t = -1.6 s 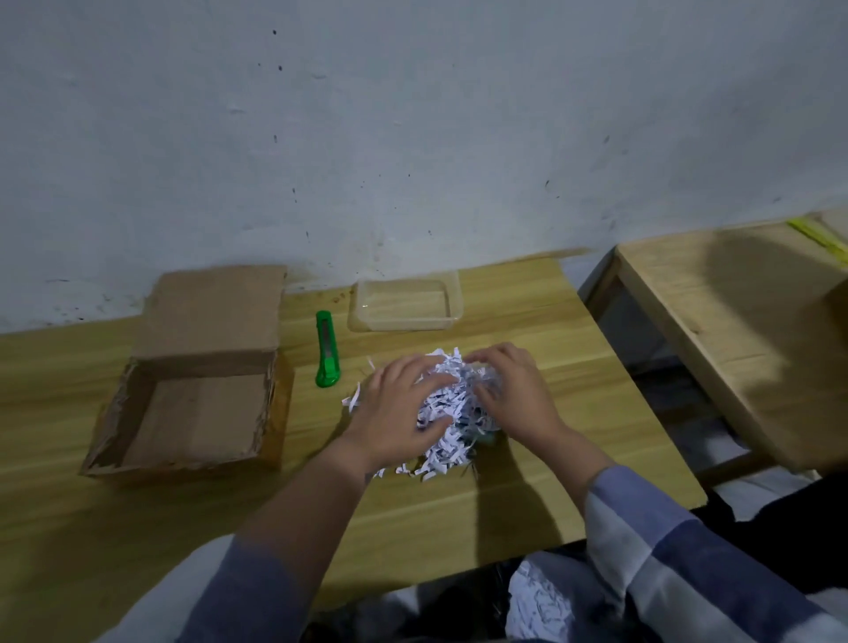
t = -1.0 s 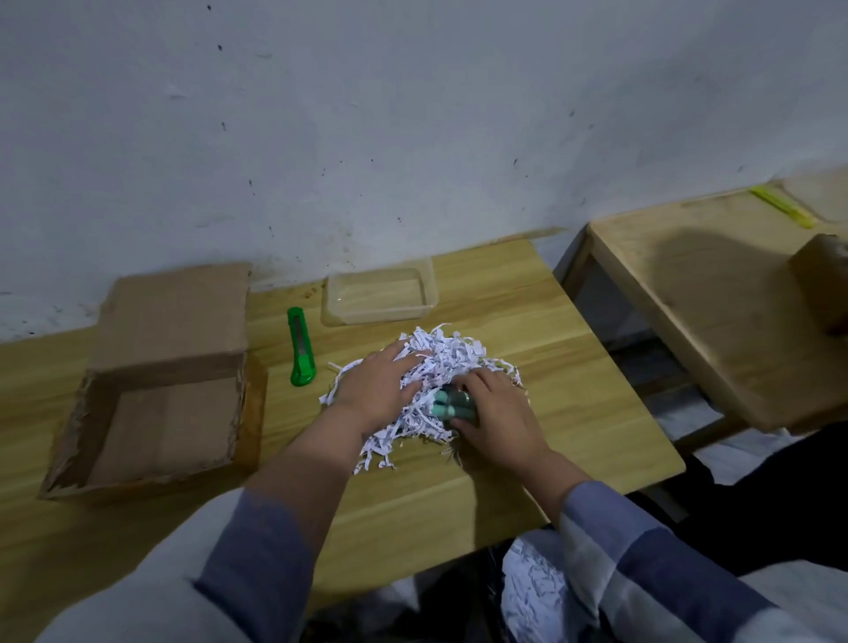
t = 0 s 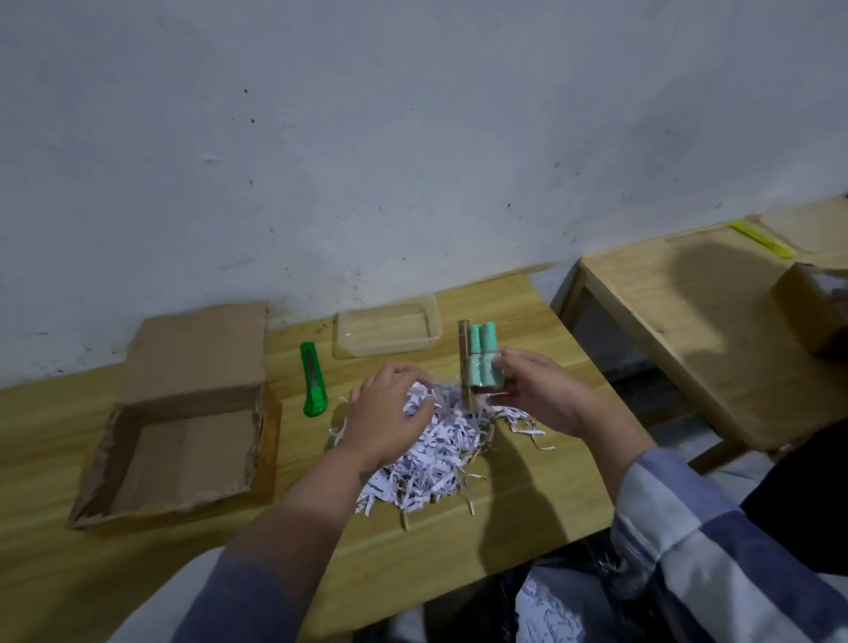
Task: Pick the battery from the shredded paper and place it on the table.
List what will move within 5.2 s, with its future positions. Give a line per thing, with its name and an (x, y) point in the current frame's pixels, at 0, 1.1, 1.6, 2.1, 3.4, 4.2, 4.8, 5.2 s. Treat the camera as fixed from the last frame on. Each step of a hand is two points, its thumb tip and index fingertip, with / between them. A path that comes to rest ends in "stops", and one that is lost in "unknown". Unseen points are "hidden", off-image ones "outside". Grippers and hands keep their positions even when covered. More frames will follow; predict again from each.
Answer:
green battery pack with red-brown battery: (481, 355) (486, 331) (497, 338) stops
green battery pack: hidden hidden hidden (402, 401) (391, 363) (466, 331) stops
pile of white shredded paper: (431, 448) (431, 448) (431, 448) (431, 448) (431, 448) (431, 448) (431, 448) (418, 423)
left hand: (434, 394)/(435, 379) (436, 421)/(433, 380) (380, 437)/(373, 401) (392, 429)/(377, 386) (374, 352)/(378, 344) (431, 383)/(436, 360) (429, 422)/(427, 392) (407, 473)/(386, 385)
right hand: (492, 363)/(475, 365) (479, 339)/(496, 321) (417, 416)/(410, 414) (404, 401)/(398, 385) (418, 381)/(411, 367) (461, 333)/(469, 326) (457, 338)/(475, 328) (442, 449)/(444, 373)

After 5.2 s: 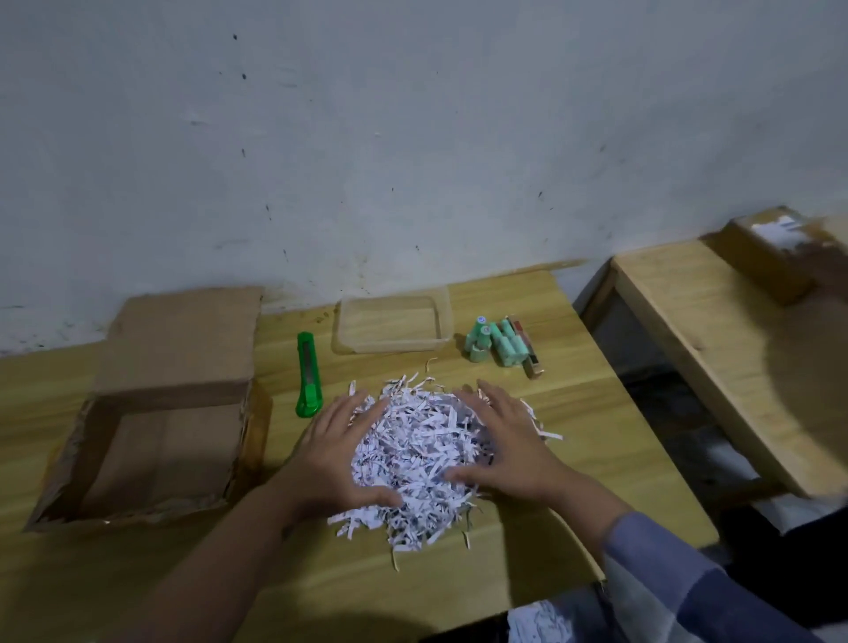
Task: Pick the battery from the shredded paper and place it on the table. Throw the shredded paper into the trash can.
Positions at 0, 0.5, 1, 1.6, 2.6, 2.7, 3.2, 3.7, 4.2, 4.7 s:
pile of white shredded paper: (417, 457) (409, 463) (590, 591) outside outside stops
small white paper scraps: hidden hidden (367, 406) (367, 406) (367, 406) (367, 406) (367, 406) (370, 410) (456, 478) hidden
left hand: (402, 500)/(386, 393) (373, 497)/(380, 422) outside/(571, 529) outside outside outside/(646, 631) (403, 583)/(375, 520) (337, 531)/(329, 482) (360, 525)/(347, 475) (398, 491)/(381, 439)
right hand: (443, 476)/(452, 386) (416, 490)/(412, 433) outside/(620, 587) outside outside outside (490, 578)/(497, 507) (346, 461)/(361, 398) (447, 482)/(453, 487) (476, 471)/(484, 456)

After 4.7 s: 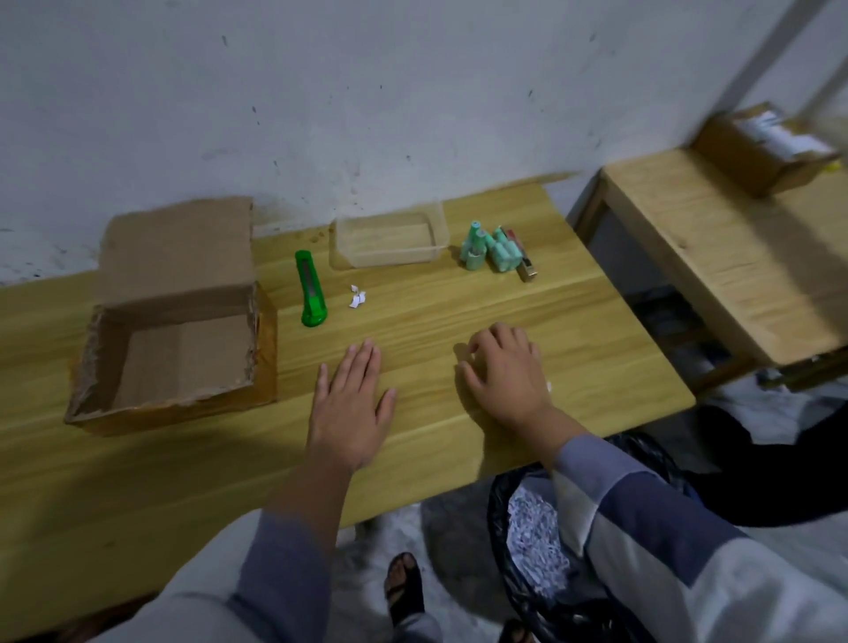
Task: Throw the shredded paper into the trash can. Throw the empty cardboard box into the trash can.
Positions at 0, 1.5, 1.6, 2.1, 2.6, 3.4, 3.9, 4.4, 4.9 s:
open brown cardboard box: (179, 329) (179, 329) (179, 329) (179, 329) (179, 329) (179, 329) (179, 329) (197, 327) (220, 310)
small white paper scraps: hidden (503, 376) (503, 375) (522, 403) (629, 535) hidden hidden hidden hidden
left hand: (393, 383)/(374, 342) (391, 386)/(374, 343) (391, 385)/(373, 343) (474, 396)/(464, 350) (504, 406)/(495, 359) (472, 417)/(471, 371) (173, 397)/(154, 342) (95, 330)/(90, 287) (106, 320)/(96, 262)
right hand: (465, 362)/(473, 350) (497, 407)/(498, 385) (505, 419)/(499, 379) (540, 445)/(525, 421) (656, 520)/(639, 494) (615, 460)/(603, 440) (342, 378)/(332, 357) (230, 307)/(229, 258) (270, 307)/(250, 251)

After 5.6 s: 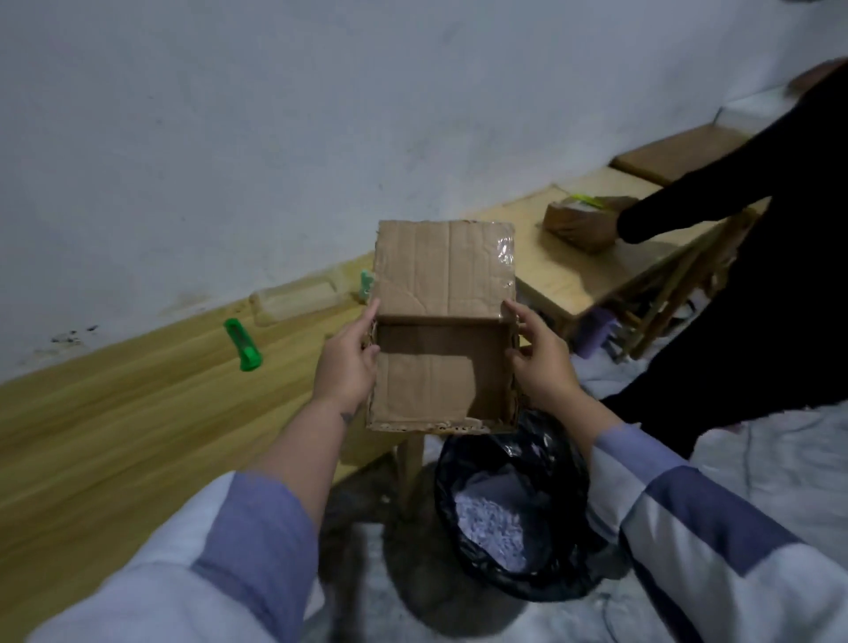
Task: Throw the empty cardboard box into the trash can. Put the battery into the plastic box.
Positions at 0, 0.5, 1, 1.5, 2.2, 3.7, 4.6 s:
green battery pack with red-brown battery: (395, 287) (395, 287) (395, 287) (395, 287) (395, 287) (388, 277) (375, 273)
open brown cardboard box: (443, 329) (593, 417) (544, 489) (503, 528) (503, 528) hidden hidden
left hand: (372, 345)/(377, 295) (539, 413)/(552, 371) (506, 465)/(513, 437) (494, 484)/(495, 465) (498, 402)/(498, 390) (300, 294)/(257, 287) (300, 295)/(256, 286)
right hand: (512, 350)/(505, 301) (680, 454)/(681, 406) (604, 505)/(605, 469) (569, 506)/(565, 491) (571, 404)/(554, 392) (393, 286)/(376, 280) (364, 294)/(369, 279)

